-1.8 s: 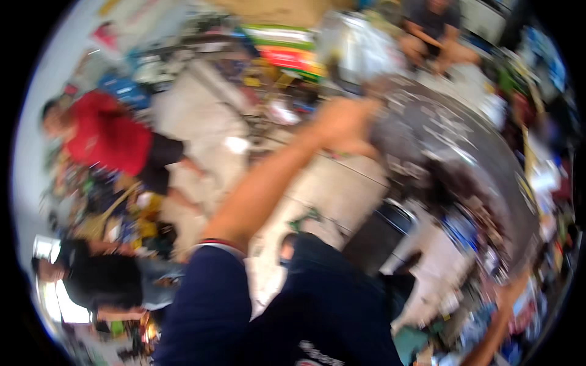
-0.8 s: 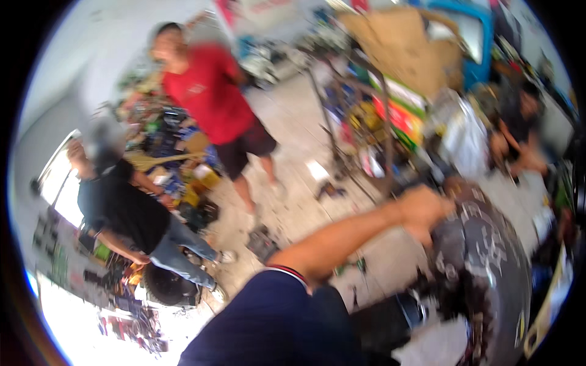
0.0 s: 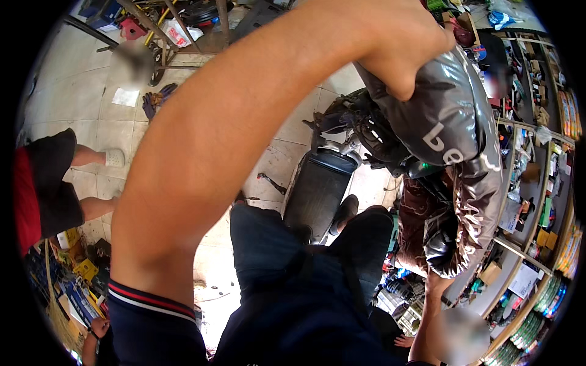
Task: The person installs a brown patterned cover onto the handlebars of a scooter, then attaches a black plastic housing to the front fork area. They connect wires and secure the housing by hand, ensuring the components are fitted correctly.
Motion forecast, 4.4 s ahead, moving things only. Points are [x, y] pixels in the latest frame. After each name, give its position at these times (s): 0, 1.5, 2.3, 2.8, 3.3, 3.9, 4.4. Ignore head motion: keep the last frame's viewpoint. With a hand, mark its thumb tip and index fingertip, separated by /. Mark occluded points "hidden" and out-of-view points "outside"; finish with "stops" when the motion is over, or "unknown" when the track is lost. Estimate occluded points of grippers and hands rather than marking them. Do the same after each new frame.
brown bear-patterned handlebar cover: [458, 146] [455, 115] [437, 70] [455, 58] [445, 61] [441, 97] [438, 115]
electric scooter with black footboard: [322, 188] [364, 188] [372, 150] [384, 157] [376, 157] [377, 173] [318, 176]
left hand: [399, 80]/[422, 46] [389, 115]/[398, 72] [394, 98]/[388, 57] [384, 79]/[384, 43] [396, 91]/[394, 57] [359, 108]/[365, 58] [351, 87]/[372, 35]
right hand: [433, 259]/[451, 249] [466, 200]/[485, 192] [470, 139]/[489, 131] unknown

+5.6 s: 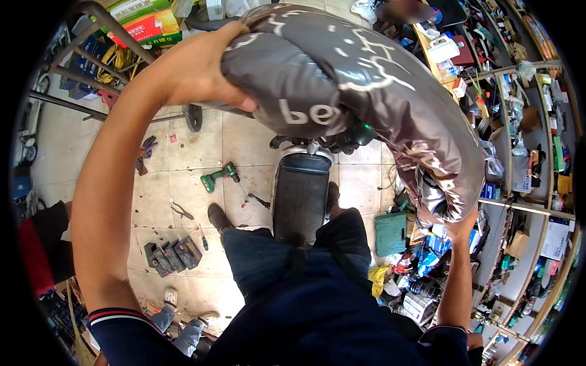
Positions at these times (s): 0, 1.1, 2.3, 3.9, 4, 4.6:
brown bear-patterned handlebar cover: [375, 91] [395, 111] [394, 12] outside outside outside
electric scooter with black footboard: [302, 188] [346, 202] [378, 70] [365, 2] outside outside
left hand: [244, 101]/[242, 34] [270, 124]/[273, 31] [304, 20]/outside outside outside outside
right hand: [447, 201]/[462, 185] [454, 193]/[476, 186] [456, 92]/[461, 70] [435, 30]/[442, 21] [434, 28]/[441, 19] outside

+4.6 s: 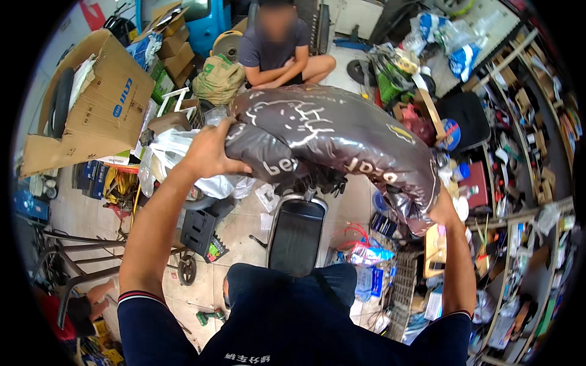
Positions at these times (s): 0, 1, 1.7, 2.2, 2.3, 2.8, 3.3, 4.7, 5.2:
brown bear-patterned handlebar cover: [339, 135] [332, 135] [316, 224] [297, 302] [296, 311] [292, 323] outside outside outside
electric scooter with black footboard: [298, 229] [295, 234] [288, 277] [281, 315] [279, 321] [276, 341] [280, 357] outside [263, 362]
left hand: [245, 172]/[232, 121] [249, 176]/[236, 119] [222, 278]/[202, 224] [207, 349]/[182, 317] [204, 355]/[182, 328] outside outside outside outside
right hand: [414, 202]/[422, 173] [415, 203]/[423, 169] [412, 285]/[428, 257] [406, 345]/[420, 331] [406, 352]/[421, 338] outside/[417, 364] outside outside outside

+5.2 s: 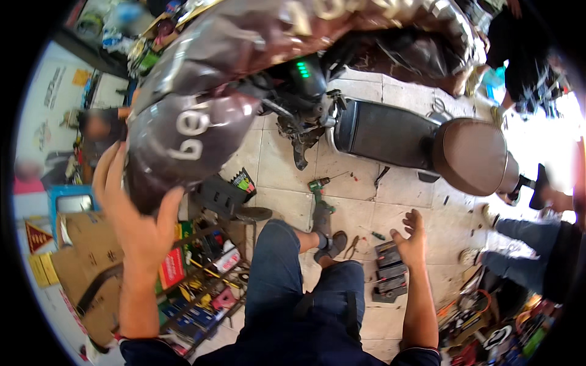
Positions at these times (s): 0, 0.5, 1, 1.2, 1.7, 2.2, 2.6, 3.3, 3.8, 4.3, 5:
brown bear-patterned handlebar cover: [256, 55] [219, 110] stops
black plastic housing: [300, 142] [300, 142] [300, 142] [300, 142] [300, 142] [300, 142] [300, 142] [306, 159] [330, 156] [327, 153] [322, 154]
bundle of colored wires: hidden [280, 126] [286, 118] [289, 119] [299, 121] [296, 116] [292, 108] [302, 112] [306, 116] [310, 109] [287, 116]
left hand: [177, 195]/[125, 155] [274, 156]/[263, 146] [286, 131]/[275, 121] [291, 129]/[280, 119] [291, 130]/[284, 117] [285, 127]/[281, 119] [285, 133]/[287, 130] [295, 136]/[293, 132] [297, 129]/[288, 115] [292, 112]/[286, 100] [280, 126]/[275, 114]
right hand: [393, 231]/[413, 209] [332, 196]/[341, 175] [315, 162]/[319, 144] [328, 154]/[333, 143] [351, 90]/[350, 82] [356, 94]/[355, 90] [318, 159]/[314, 142] [309, 169]/[311, 155] [332, 166]/[338, 146] [331, 162]/[337, 143] [323, 165]/[320, 140]

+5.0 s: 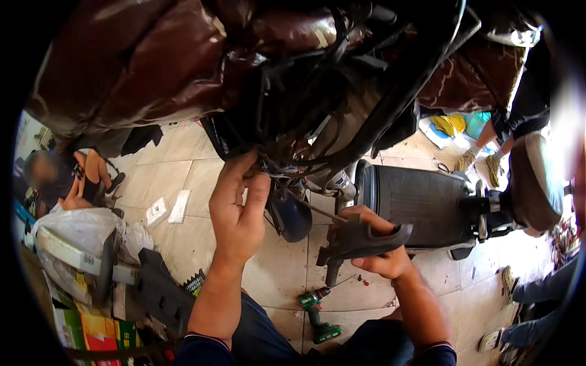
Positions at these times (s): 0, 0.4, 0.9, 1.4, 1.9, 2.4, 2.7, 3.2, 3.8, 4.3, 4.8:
black plastic housing: [362, 241] [336, 243] [326, 250] [313, 238] [317, 183] [327, 207] [320, 198] [320, 196] [308, 193] [283, 194] [271, 190]
bundle of colored wires: [282, 165] [285, 165] [298, 158] [310, 147] [295, 149] [307, 142] [306, 147] [294, 152] [306, 145] [282, 147] [282, 147]
left hand: [269, 176]/[258, 154] [271, 171]/[262, 156] [293, 161]/[279, 143] [305, 141]/[289, 125] [283, 167]/[275, 141] [293, 144]/[290, 129] [288, 137]/[275, 131] [283, 171]/[281, 156] [292, 130]/[282, 135] [262, 231]/[262, 191] [254, 224]/[257, 191]
right hand: [355, 266]/[345, 217] [341, 264]/[319, 199] [336, 262]/[320, 177] [331, 244]/[308, 146] [327, 210]/[325, 110] [334, 227]/[314, 142] [315, 221]/[319, 142] [314, 218]/[320, 144] [302, 213]/[317, 139] [270, 219]/[292, 145] [267, 234]/[295, 142]

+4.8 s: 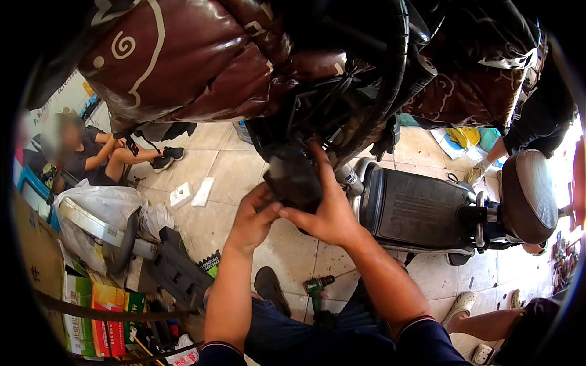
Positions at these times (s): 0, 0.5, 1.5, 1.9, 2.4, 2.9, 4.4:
black plastic housing: [293, 178] [274, 158] [277, 166] [303, 148] [301, 141] [299, 145] [295, 151]
left hand: [277, 204]/[281, 180] [258, 180]/[253, 154] [266, 182]/[261, 145] [285, 165]/[273, 134] [285, 159]/[274, 130] [281, 160]/[270, 131] [276, 170]/[264, 134]
right hand: [287, 211]/[314, 144] [344, 213]/[349, 189] [304, 188]/[317, 138] [327, 205]/[325, 175] [346, 183]/[351, 170] [336, 165]/[341, 165] [330, 180]/[332, 183]

